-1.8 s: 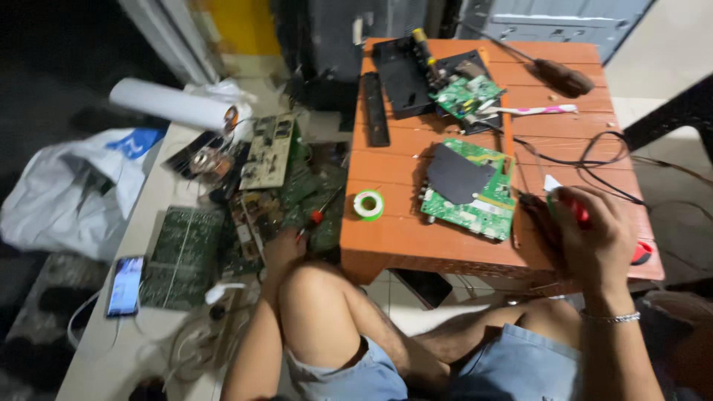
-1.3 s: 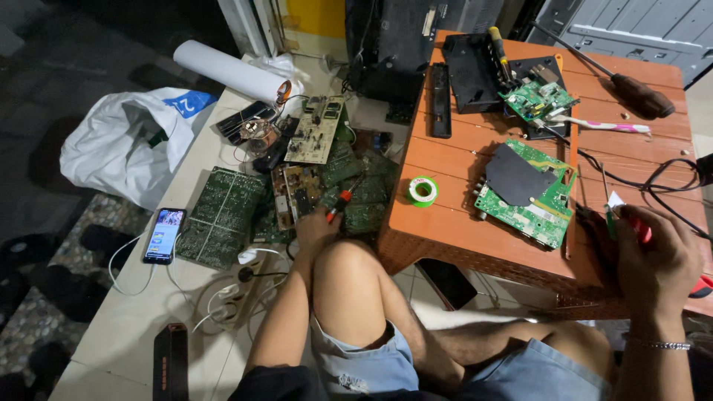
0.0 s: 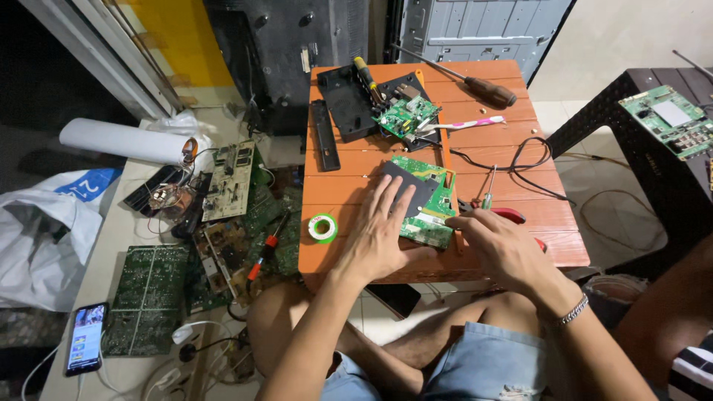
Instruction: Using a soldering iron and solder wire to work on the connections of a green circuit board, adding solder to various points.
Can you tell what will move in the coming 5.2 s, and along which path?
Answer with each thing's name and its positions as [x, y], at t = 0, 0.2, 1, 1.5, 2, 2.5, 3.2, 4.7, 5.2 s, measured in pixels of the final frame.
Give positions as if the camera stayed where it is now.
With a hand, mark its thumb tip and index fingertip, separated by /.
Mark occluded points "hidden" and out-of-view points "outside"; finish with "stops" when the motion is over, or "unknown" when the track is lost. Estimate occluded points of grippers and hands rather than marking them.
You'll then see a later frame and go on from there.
red utility knife: [533, 242] [524, 236] [499, 214] [536, 245] [534, 238] [514, 176] [494, 175] stops
pink and white toothbrush: [467, 124] [467, 124] [467, 124] [467, 124] [467, 124] [467, 124] [461, 121] [476, 214] [478, 200]
left hand: [440, 258]/[411, 188] [427, 251]/[411, 191] [423, 246]/[412, 198] [401, 241]/[408, 227] [410, 242]/[413, 243] [416, 243]/[407, 244] [396, 245]/[401, 206] [402, 245]/[397, 216] [402, 245]/[398, 217]
right hand: [466, 232]/[453, 226] [450, 236]/[443, 231] [428, 238]/[421, 234] [463, 229]/[453, 220] [470, 218]/[470, 204] [499, 137]/[506, 119] [493, 103]/[485, 104] [507, 247]/[496, 231] [505, 229]/[497, 218]

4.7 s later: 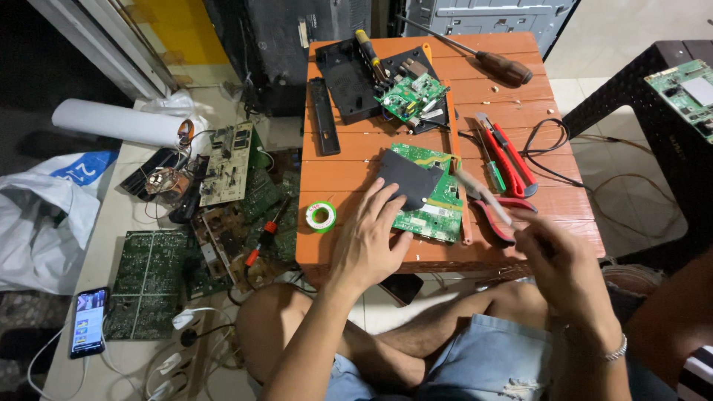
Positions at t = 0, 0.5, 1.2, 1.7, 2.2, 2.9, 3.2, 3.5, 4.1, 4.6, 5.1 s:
red utility knife: [507, 156] [507, 156] [503, 147] [500, 151] [552, 126] [533, 149] [532, 149] [528, 151] [436, 116] [425, 127] [472, 88]
green circuit board with black pad: [421, 193] [422, 193] [424, 192] [428, 182] [406, 156] [408, 186] [408, 186] [407, 187] [412, 190] stops
pink and white toothbrush: [490, 200] [498, 186] [507, 88] stops
orange hacksaw blade: [456, 162] [456, 162] [456, 162] [456, 162] [456, 162] [456, 162] [456, 162] [456, 162] [399, 142] [411, 97] [472, 120]
left hand: [407, 232]/[402, 201] [407, 232]/[403, 202] [426, 243]/[419, 199] [444, 226]/[428, 181] [366, 133]/[376, 169] [391, 197]/[369, 220] [393, 199]/[366, 219] [392, 202]/[388, 193] stops
right hand: [520, 236]/[509, 218] [519, 216]/[511, 204] [500, 172]/[506, 151] [514, 171]/[512, 151] [567, 155]/[565, 130] [528, 171]/[541, 137] [529, 171]/[540, 139] [525, 165]/[537, 142] [441, 131]/[433, 106] [438, 133]/[447, 124] [466, 100]/[486, 103]

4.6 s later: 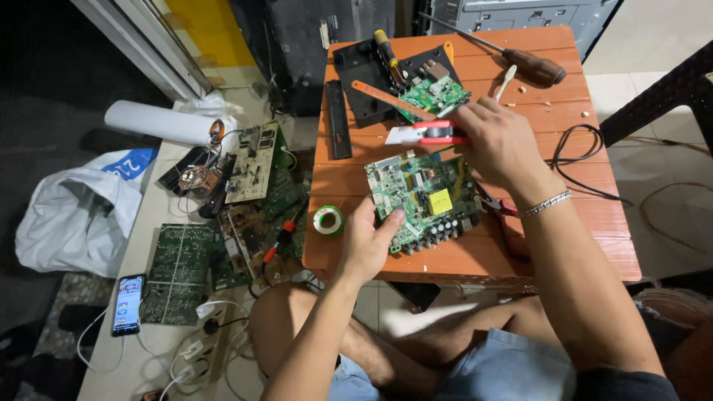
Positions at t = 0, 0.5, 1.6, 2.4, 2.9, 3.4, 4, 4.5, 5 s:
red utility knife: [438, 133] [489, 92] [486, 115] [499, 125] stops
orange hacksaw blade: [408, 108] [456, 143] stops
left hand: [403, 214]/[399, 201] [401, 213]/[399, 201] [405, 216]/[399, 200] [405, 216]/[397, 214] [403, 218]/[398, 218] [412, 228]/[368, 207] [411, 239]/[413, 239] [401, 241]/[405, 238] [416, 229]/[418, 225]
right hand: [453, 138]/[461, 130] [484, 105]/[504, 107] [471, 125]/[474, 118] [441, 158]/[438, 149] [450, 150]/[448, 129] [487, 203]/[493, 202] [437, 248]/[430, 253] [425, 253]/[421, 254] [444, 233]/[443, 229]

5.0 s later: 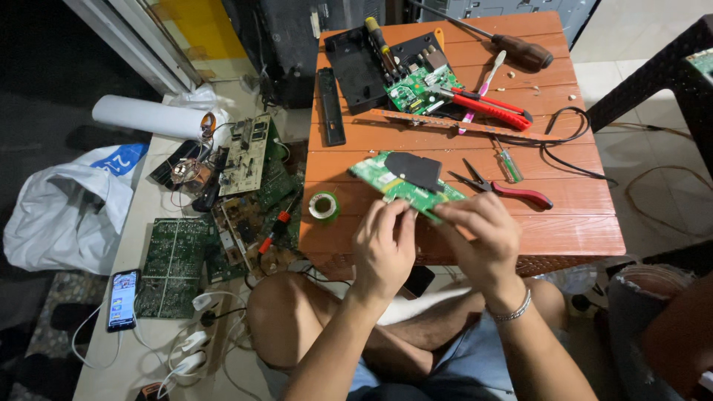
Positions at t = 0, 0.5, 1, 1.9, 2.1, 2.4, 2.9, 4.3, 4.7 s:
red utility knife: [487, 108] [487, 108] [487, 108] [489, 108] [503, 112] [450, 203] [444, 206] [514, 130] [516, 144]
green circuit board with black pad: [409, 184] [421, 155] [413, 163] [410, 194] stops
left hand: [408, 211]/[410, 207] [434, 166]/[435, 165] [424, 180]/[422, 180] [391, 224]/[389, 221] [392, 226]/[390, 224] [390, 224]/[388, 222] [390, 223]/[390, 223] [355, 238]/[359, 228] [285, 236]/[260, 232]
right hand: [435, 214]/[434, 209] [459, 174]/[461, 167] [444, 195]/[441, 189] [500, 125]/[510, 109] [499, 142]/[523, 126] [461, 220]/[443, 186] [451, 217]/[435, 187] [525, 148]/[527, 126] [575, 211]/[569, 196]

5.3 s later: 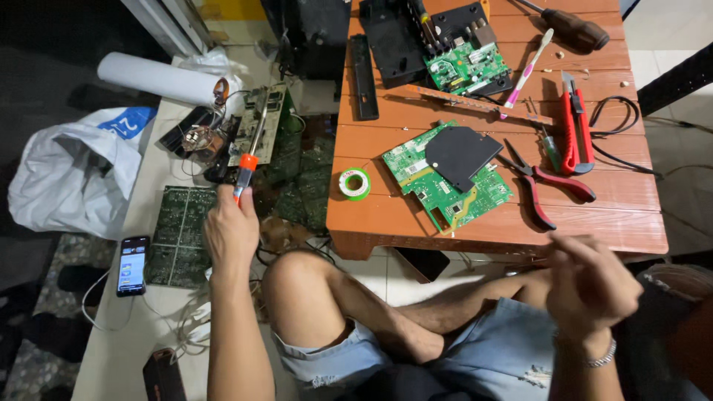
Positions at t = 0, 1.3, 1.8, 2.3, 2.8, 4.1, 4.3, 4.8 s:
orange-handled soldering iron: [247, 163] [512, 209] [470, 199] [501, 215] [495, 259] [482, 265] [481, 265] [476, 265]
green solder wire spool: [354, 184] [360, 192] [423, 236] [384, 211] stops
left hand: [246, 190]/[237, 197] [378, 201]/[366, 172] [441, 253]/[431, 205] [410, 217]/[385, 191] [400, 209]/[382, 184] stops
right hand: [560, 240]/[553, 237] [521, 253]/[527, 224] [454, 235]/[464, 225] [492, 253]/[493, 238] [520, 278]/[519, 262] [499, 287]/[502, 273] [498, 289]/[502, 275] [487, 290]/[491, 277]

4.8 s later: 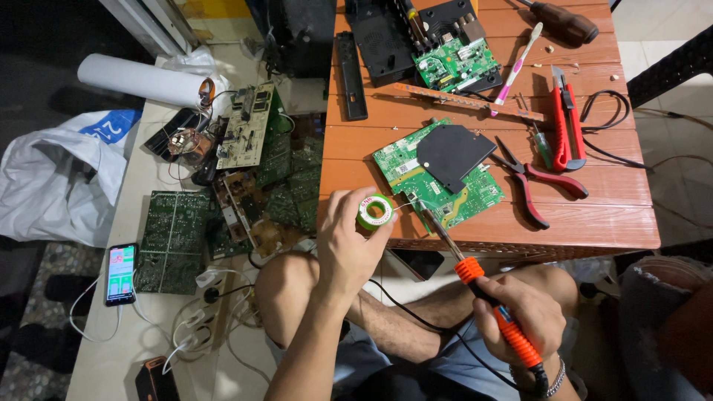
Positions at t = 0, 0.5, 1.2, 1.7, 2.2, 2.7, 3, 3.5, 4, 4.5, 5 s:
orange-handled soldering iron: [469, 271] [463, 273] [470, 270] [477, 265] [474, 265] [470, 271] [455, 277] [458, 276] [454, 278] [461, 280] [470, 282]
green solder wire spool: [375, 212] [374, 212] [379, 211] [383, 208] [386, 207] [389, 208] [390, 209] [391, 209] [383, 196] [382, 183] [383, 200]
left hand: [393, 215]/[373, 193] [393, 216]/[374, 195] [394, 217]/[377, 193] [398, 213]/[380, 191] [402, 214]/[383, 191] [406, 214]/[388, 191] [405, 214]/[388, 191] [407, 215]/[390, 191] [406, 198]/[382, 180] [402, 187]/[383, 175] [403, 202]/[382, 183]
right hand: [481, 297]/[484, 284] [467, 300]/[468, 288] [481, 297]/[484, 283] [493, 291]/[494, 276] [489, 294]/[495, 279] [484, 297]/[488, 284] [460, 305]/[463, 295] [461, 306]/[467, 293] [455, 307]/[459, 295] [465, 307]/[469, 295] [478, 312]/[484, 296]

